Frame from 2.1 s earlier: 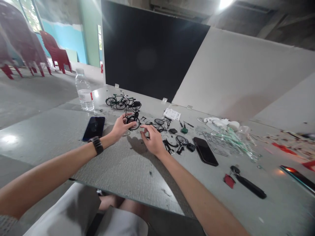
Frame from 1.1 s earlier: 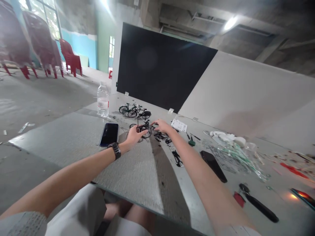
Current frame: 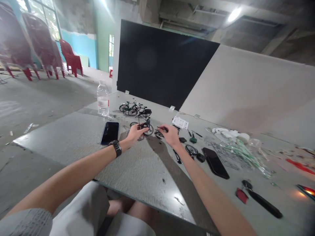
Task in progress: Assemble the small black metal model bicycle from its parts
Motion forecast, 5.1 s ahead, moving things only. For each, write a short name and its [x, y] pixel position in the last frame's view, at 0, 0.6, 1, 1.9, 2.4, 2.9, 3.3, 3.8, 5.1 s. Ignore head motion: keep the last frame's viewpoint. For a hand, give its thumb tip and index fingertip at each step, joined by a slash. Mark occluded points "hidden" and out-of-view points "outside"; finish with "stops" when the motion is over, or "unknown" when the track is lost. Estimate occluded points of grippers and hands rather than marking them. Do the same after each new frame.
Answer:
partly assembled black model bicycle: [145, 127] [148, 130] [150, 131] [149, 133] stops
small black screwdriver: [163, 129] [163, 141] [162, 141] [160, 143] stops
left hand: [149, 128]/[147, 126] [152, 131]/[148, 125] [153, 132]/[151, 130] [153, 135]/[151, 132] [152, 134]/[150, 131] [152, 135]/[150, 131] stops
right hand: [157, 128]/[158, 129] [158, 138]/[157, 137] [160, 139]/[157, 135] [157, 141]/[155, 136] [156, 142]/[153, 137] [156, 141]/[154, 138] stops

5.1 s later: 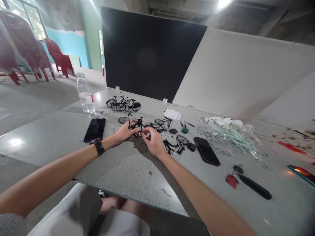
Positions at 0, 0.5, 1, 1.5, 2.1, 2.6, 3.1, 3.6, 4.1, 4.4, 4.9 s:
partly assembled black model bicycle: [137, 126] [137, 126] [137, 124] [137, 124] [136, 128] [138, 131] [138, 132] [137, 136] [136, 136] [136, 135] [138, 131]
small black screwdriver: [148, 136] [148, 136] [150, 135] [149, 135] [151, 137] [153, 138] [153, 138] [152, 137] [152, 136] [152, 136] [155, 136]
left hand: [141, 128]/[139, 124] [141, 129]/[138, 123] [140, 126]/[137, 121] [140, 129]/[139, 119] [141, 131]/[140, 126] [139, 134]/[142, 128] [138, 133]/[142, 128] [135, 135]/[144, 131] [135, 134]/[143, 131] [134, 133]/[143, 130] [136, 133]/[142, 127]
right hand: [142, 133]/[142, 133] [142, 133]/[143, 134] [142, 130]/[147, 127] [142, 131]/[142, 129] [144, 134]/[142, 127] [147, 134]/[144, 127] [149, 135]/[145, 127] [148, 133]/[144, 133] [148, 135]/[144, 134] [146, 132]/[145, 133] [150, 132]/[144, 130]

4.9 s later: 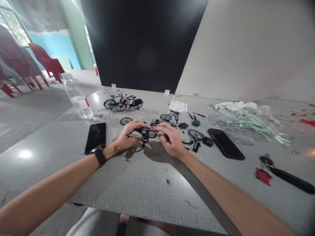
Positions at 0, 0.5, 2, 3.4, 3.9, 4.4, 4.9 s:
partly assembled black model bicycle: [144, 133] [137, 121] [136, 121] [142, 123] [146, 127] stops
left hand: [143, 136]/[149, 129] [143, 123]/[142, 128] [142, 121]/[140, 128] [145, 125]/[145, 124] [149, 130]/[151, 127] [150, 134]/[152, 129] [149, 132]/[149, 129]
right hand: [159, 133]/[152, 131] [172, 125]/[161, 132] [165, 134]/[157, 134] [153, 130]/[151, 130] [152, 130]/[150, 131] [152, 130]/[152, 135] [151, 131]/[152, 132]

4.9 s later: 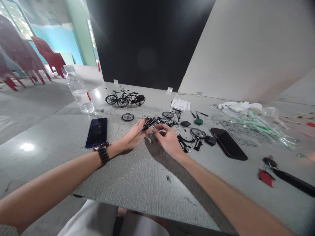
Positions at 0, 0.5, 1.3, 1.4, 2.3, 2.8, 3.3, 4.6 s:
partly assembled black model bicycle: [149, 124] [149, 124] [149, 124] [149, 124] [147, 126] [148, 126] [148, 126] [152, 132]
left hand: [150, 129]/[150, 125] [150, 128]/[151, 123] [151, 129]/[151, 125] [151, 129]/[152, 125] [148, 133]/[150, 118] [149, 133]/[151, 118] [149, 134]/[151, 119] [145, 128]/[156, 124]
right hand: [153, 128]/[154, 129] [154, 126]/[152, 130] [153, 129]/[155, 131] [155, 128]/[156, 132] [160, 127]/[154, 125] stops

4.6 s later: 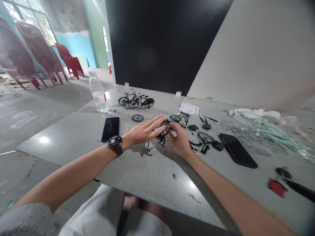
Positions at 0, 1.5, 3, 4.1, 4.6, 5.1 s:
left hand: [154, 129]/[165, 126] [154, 133]/[163, 122] [157, 134]/[165, 122] [160, 139]/[164, 121] [159, 139]/[165, 123] [158, 136]/[164, 122]

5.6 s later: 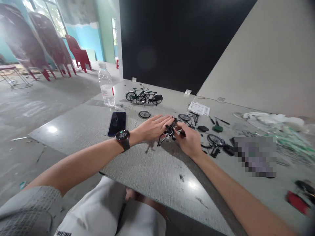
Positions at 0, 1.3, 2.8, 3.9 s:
partly assembled black model bicycle: [169, 131] [169, 131] [170, 124] [169, 125]
left hand: [166, 133]/[174, 121] [165, 132]/[174, 119] [169, 120]/[172, 123] [171, 127]/[169, 128]
right hand: [174, 129]/[173, 127] [175, 128]/[173, 125] [180, 124]/[178, 127] [180, 125]/[177, 114]

